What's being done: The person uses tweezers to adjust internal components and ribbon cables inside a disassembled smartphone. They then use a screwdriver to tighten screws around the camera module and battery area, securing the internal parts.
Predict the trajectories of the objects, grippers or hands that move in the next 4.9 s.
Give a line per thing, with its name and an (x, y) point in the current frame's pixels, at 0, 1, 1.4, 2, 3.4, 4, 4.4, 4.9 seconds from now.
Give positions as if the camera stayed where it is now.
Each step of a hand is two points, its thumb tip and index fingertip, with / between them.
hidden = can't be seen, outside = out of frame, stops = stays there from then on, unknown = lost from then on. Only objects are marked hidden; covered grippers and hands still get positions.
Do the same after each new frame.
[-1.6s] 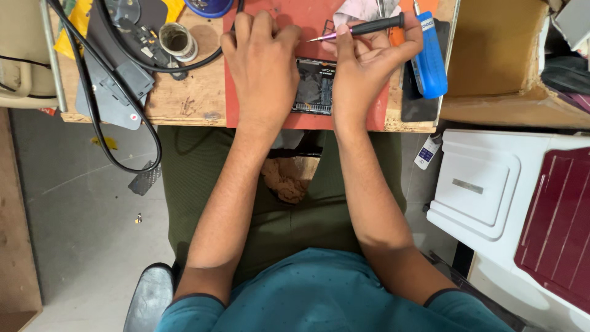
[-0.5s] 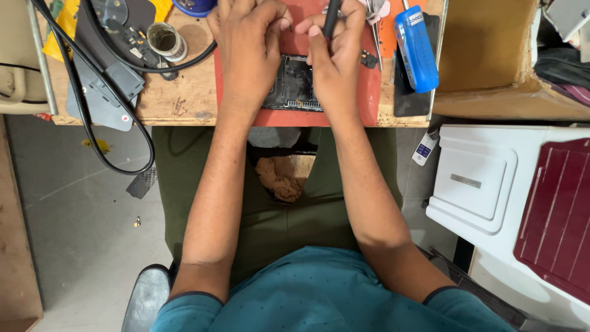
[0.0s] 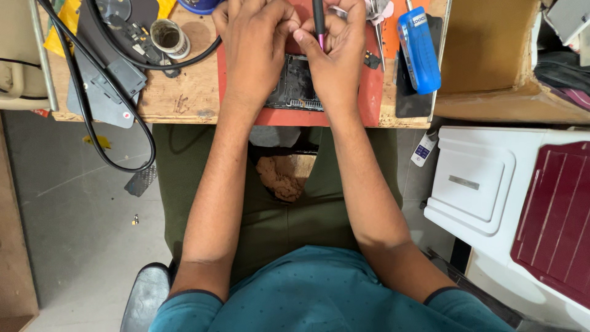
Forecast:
black and purple precision screwdriver: (319, 22) (329, 22) (338, 30) (332, 32) (314, 57) (273, 108) (263, 101) (267, 100)
left hand: (293, 19)/(290, 22) (299, 34)/(297, 31) (292, 29)/(288, 31) (292, 32)/(287, 35) (255, 98)/(251, 30) (249, 99)/(259, 47) (236, 103)/(252, 51) (240, 104)/(236, 48)
right hand: (297, 31)/(325, 1) (305, 31)/(335, 1) (304, 33)/(312, 27) (299, 36)/(303, 33) (302, 59)/(304, 53) (272, 107)/(273, 91) (259, 107)/(257, 94) (265, 105)/(263, 97)

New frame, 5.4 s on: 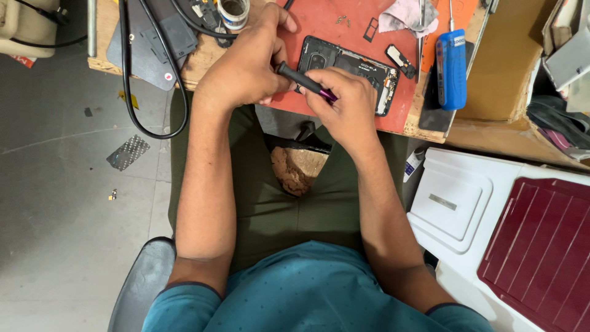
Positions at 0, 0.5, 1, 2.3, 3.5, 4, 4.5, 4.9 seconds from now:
black and purple precision screwdriver: (311, 85) (311, 87) (338, 68) (351, 67) (319, 79) (316, 77) (314, 81) (311, 80)
left hand: (285, 86)/(293, 30) (286, 84)/(291, 32) (288, 84)/(291, 32) (292, 86)/(309, 33) (293, 75)/(308, 31) stops
right hand: (308, 89)/(306, 79) (309, 88)/(306, 81) (329, 74)/(321, 70) (335, 71)/(390, 48) (304, 81)/(325, 64) (317, 77)/(322, 67) (303, 90)/(322, 70) (305, 84)/(318, 73)

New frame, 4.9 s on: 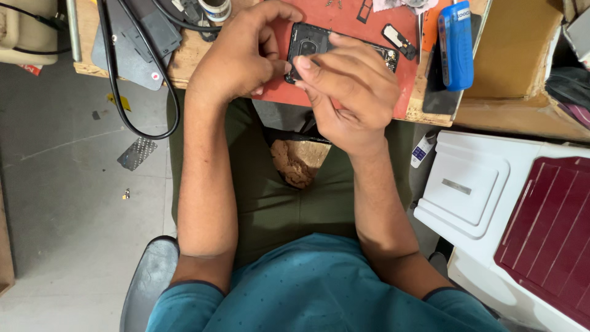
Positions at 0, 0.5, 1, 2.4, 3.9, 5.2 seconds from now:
left hand: (285, 70)/(296, 19) (279, 65)/(296, 21) (281, 67)/(295, 20) (284, 72)/(296, 22) (276, 70)/(297, 21) (277, 84)/(296, 20)
right hand: (293, 77)/(303, 64) (298, 74)/(296, 63) (288, 80)/(305, 60) (291, 80)/(302, 60) (294, 73)/(304, 51) (297, 65)/(308, 40)

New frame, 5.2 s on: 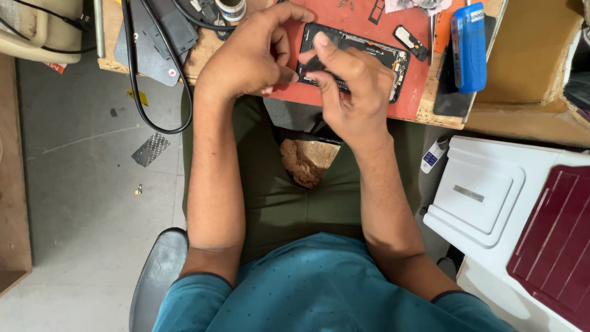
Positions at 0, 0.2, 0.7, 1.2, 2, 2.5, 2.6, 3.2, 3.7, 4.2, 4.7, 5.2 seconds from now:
black and purple precision screwdriver: (314, 65) (316, 65) (317, 65) (414, 32) (370, 15) (370, 5) (373, 2) (349, 10) (357, 17) (369, 27) (355, 45) (339, 19)
left hand: (288, 83)/(309, 21) (289, 81)/(307, 19) (289, 82)/(308, 22) (293, 77)/(308, 20) (293, 77)/(308, 19) (294, 77)/(305, 24) (294, 77)/(303, 23) (301, 59)/(303, 18) (328, 27)/(329, 14) (323, 27)/(320, 26) (314, 47)/(314, 49) (306, 46)/(298, 35)
right hand: (308, 64)/(319, 39) (304, 68)/(323, 43) (308, 65)/(322, 44) (412, 32)/(484, 5) (351, 18)/(359, 12) (350, 15)/(366, 11) (352, 13)/(370, 19) (348, 20)/(354, 15) (336, 18)/(340, 26) (335, 29)/(336, 31) (322, 47)/(325, 41) (320, 22)/(328, 16)

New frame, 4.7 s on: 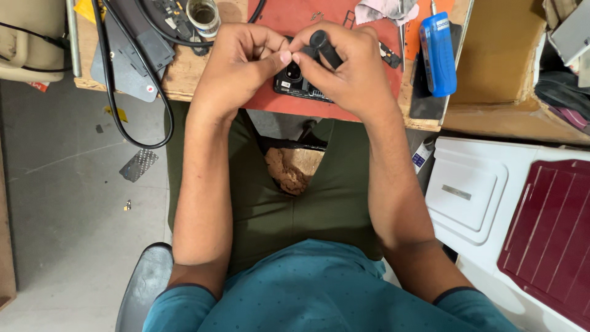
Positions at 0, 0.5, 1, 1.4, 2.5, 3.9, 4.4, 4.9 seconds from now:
black and purple precision screwdriver: (329, 53) (314, 28) (307, 32) (297, 34) (313, 16) (363, 27) (347, 7) (320, 7)
left hand: (291, 55)/(291, 58) (284, 54)/(275, 44) (284, 55)/(272, 41) (283, 54)/(271, 43) (282, 46)/(272, 39) (282, 51)/(283, 36) (284, 54)/(283, 33) (283, 51)/(282, 30)
right hand: (298, 56)/(300, 50) (296, 31)/(303, 25) (294, 36)/(300, 25) (294, 39)/(296, 27) (287, 29)/(297, 27) (346, 30)/outside (336, 9)/outside (310, 11)/outside

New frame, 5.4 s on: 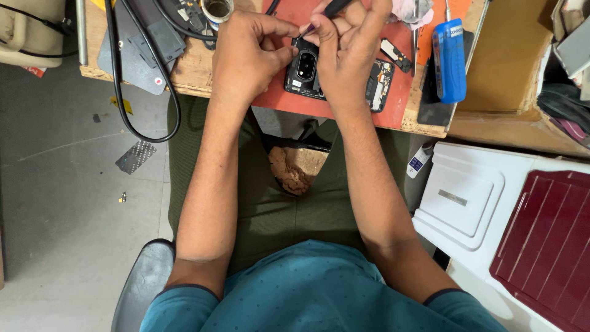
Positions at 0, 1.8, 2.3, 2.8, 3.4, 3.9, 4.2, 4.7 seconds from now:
black and purple precision screwdriver: (332, 9) (311, 18) (310, 20) (313, 15) (312, 15) (312, 15) (305, 18) (313, 9)
left hand: (295, 49)/(294, 30) (288, 35)/(289, 26) (291, 40)/(290, 31) (294, 46)/(291, 33) stops
right hand: (318, 16)/outside (308, 7)/(327, 7) (309, 17)/(328, 15) (315, 22)/(328, 10) (313, 23)/(322, 9) (317, 25)/(320, 10) (309, 19)/(313, 12) (309, 20)/(323, 5)

